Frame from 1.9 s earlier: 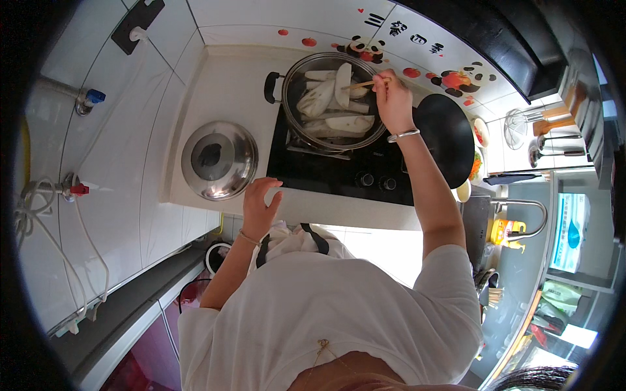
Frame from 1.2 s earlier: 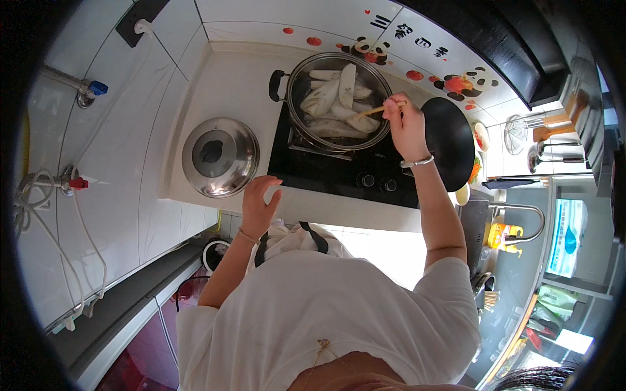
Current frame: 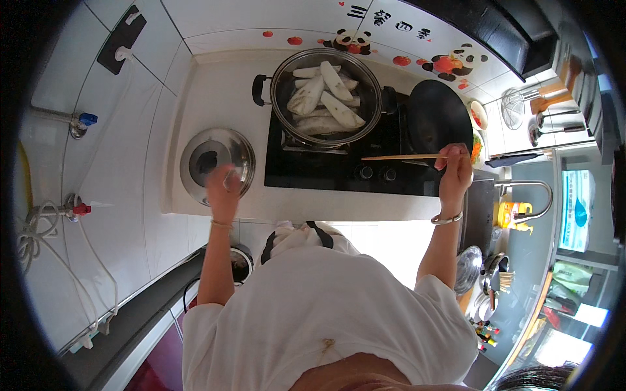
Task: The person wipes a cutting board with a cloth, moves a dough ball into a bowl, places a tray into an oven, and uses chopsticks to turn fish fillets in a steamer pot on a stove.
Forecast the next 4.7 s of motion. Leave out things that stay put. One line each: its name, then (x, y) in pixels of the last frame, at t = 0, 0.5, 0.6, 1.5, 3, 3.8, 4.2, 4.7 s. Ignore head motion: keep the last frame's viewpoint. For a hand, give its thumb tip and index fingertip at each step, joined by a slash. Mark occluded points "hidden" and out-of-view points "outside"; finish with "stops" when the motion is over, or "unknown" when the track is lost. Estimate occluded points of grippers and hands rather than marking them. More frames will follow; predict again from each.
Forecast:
wooden chopsticks: (406, 157) (385, 172) (385, 175) (389, 216) (482, 268) (461, 296) (396, 293) (326, 258)
left hand: (236, 178)/(232, 168) (206, 162)/(200, 156) (205, 161)/(201, 155) (203, 174)/(199, 163) (477, 284)/(473, 288) (465, 310)/(466, 308) (412, 308)/(418, 313) (339, 262)/(357, 248)
right hand: (456, 147)/(444, 153) (443, 177)/(432, 180) (443, 180)/(432, 183) (435, 236)/(428, 234) (482, 294)/(481, 296) (451, 319)/(451, 320) (400, 313)/(417, 302) (361, 270)/(345, 264)

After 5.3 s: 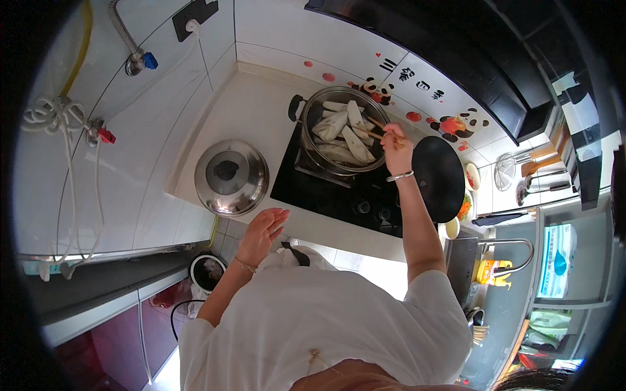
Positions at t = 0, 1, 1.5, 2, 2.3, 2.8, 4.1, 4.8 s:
wooden chopsticks: (379, 132) (360, 108) (234, 114) (239, 113) (242, 131) (371, 139) (387, 161) (277, 98)
short eggplant wedge: (357, 119) (332, 81) (222, 110) (222, 112) (228, 123) stops
pointed eggplant wedge: (358, 146) (358, 146) (358, 146) (358, 146) (358, 146) (358, 146) (365, 137) (240, 82)
left hand: (271, 216)/(280, 211) (235, 184)/(247, 184) (195, 201)/(205, 197) (188, 201)/(198, 198) (195, 198)/(204, 195) (227, 185)/(237, 185) (262, 189)/(272, 188) (217, 191)/(228, 190)
right hand: (386, 134)/(385, 132) (380, 115)/(375, 118) (236, 113)/(241, 111) (243, 115)/(247, 113) (244, 128)/(248, 128) (386, 146)/(381, 142) (412, 177)/(404, 174) (318, 103)/(309, 105)

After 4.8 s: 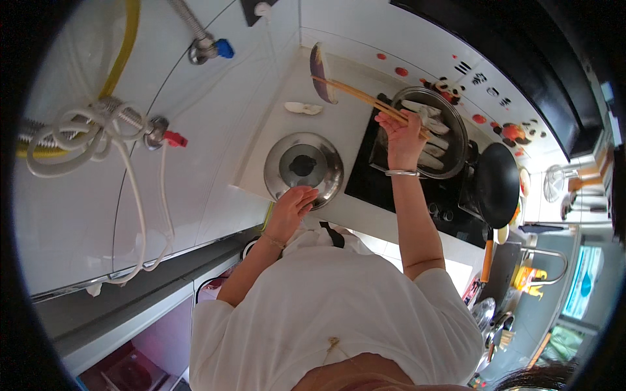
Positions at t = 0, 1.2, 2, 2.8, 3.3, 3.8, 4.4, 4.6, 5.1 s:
wooden chopsticks: (369, 100) (376, 122) (436, 143) (438, 119) (439, 117) (437, 128) (433, 130) (430, 131) (387, 79)
pointed eggplant wedge: (320, 74) (303, 108) stops
wide eggplant wedge: (412, 126) (412, 126) (412, 126) (406, 124) (407, 124) (398, 126) (399, 130) (401, 123) (344, 72)
left hand: (298, 191)/(308, 189) (267, 189)/(277, 188) (335, 193)/(344, 192) (344, 202)/(351, 198) (345, 202)/(353, 200) (337, 198)/(344, 195) (337, 197)/(344, 195) (335, 196)/(342, 192) (317, 192)/(326, 189)
right hand: (412, 111)/(402, 112) (403, 136)/(398, 132) (441, 151)/(443, 149) (453, 111)/(451, 113) (454, 95)/(449, 104) (464, 119)/(457, 123) (454, 119)/(446, 125) (464, 128)/(455, 132) (428, 74)/(415, 78)

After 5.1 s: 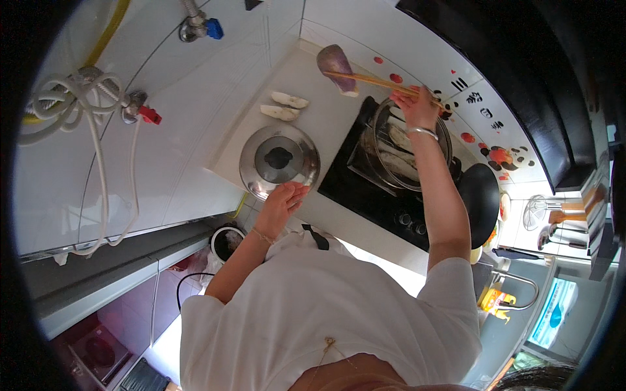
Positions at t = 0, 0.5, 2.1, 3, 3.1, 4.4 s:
wooden chopsticks: (379, 83) (310, 79) (430, 159) (432, 152) (432, 151) (387, 102)
steel pot lid with black knob: (280, 161) (280, 161) (280, 161) (280, 161) (280, 161) (262, 177)
wide eggplant wedge: (337, 69) (303, 74) (307, 86) stops
long purple-skinned eggplant slice: (413, 149) (413, 149) (407, 139) (405, 142) (405, 142) (342, 89)
left hand: (289, 186)/(299, 185) (222, 187)/(232, 182) (258, 172)/(259, 163) (260, 173)/(260, 164) (260, 173)/(260, 164) (254, 178)/(255, 168)
right hand: (423, 84)/(409, 86) (311, 78)/(316, 81) (442, 163)/(441, 166) (453, 151)/(450, 154) (452, 151)/(448, 154) (428, 119)/(413, 118)

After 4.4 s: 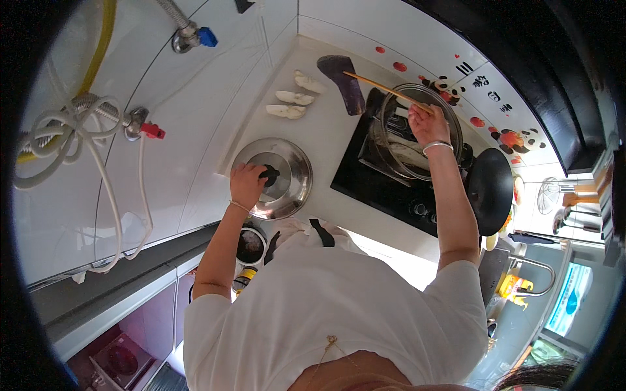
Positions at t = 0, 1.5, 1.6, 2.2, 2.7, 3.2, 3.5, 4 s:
wooden chopsticks: (391, 92) (290, 148) (294, 145) (383, 132) (437, 168) (428, 169) (440, 155) (426, 162)
steel pot lid with black knob: (272, 178) (262, 237) (260, 240) (244, 217) (285, 210) (301, 219) stops
long purple-skinned eggplant slice: (344, 82) (275, 136) (274, 136) (289, 122) stops
long pale eggplant slice: (407, 156) (407, 156) (407, 156) (407, 156) (407, 156) (406, 148) (405, 136) (400, 139)
left hand: (264, 180)/(265, 170) (252, 241)/(249, 232) (250, 245)/(247, 236) (241, 230)/(238, 221) (271, 221)/(270, 212) (286, 228)/(286, 218) stops
right hand: (434, 106)/(419, 105) (294, 152)/(298, 146) (296, 140)/(300, 136) (408, 153)/(401, 149) (451, 168)/(448, 168) (434, 177)/(437, 175) (458, 157)/(452, 160) (432, 159)/(435, 161)

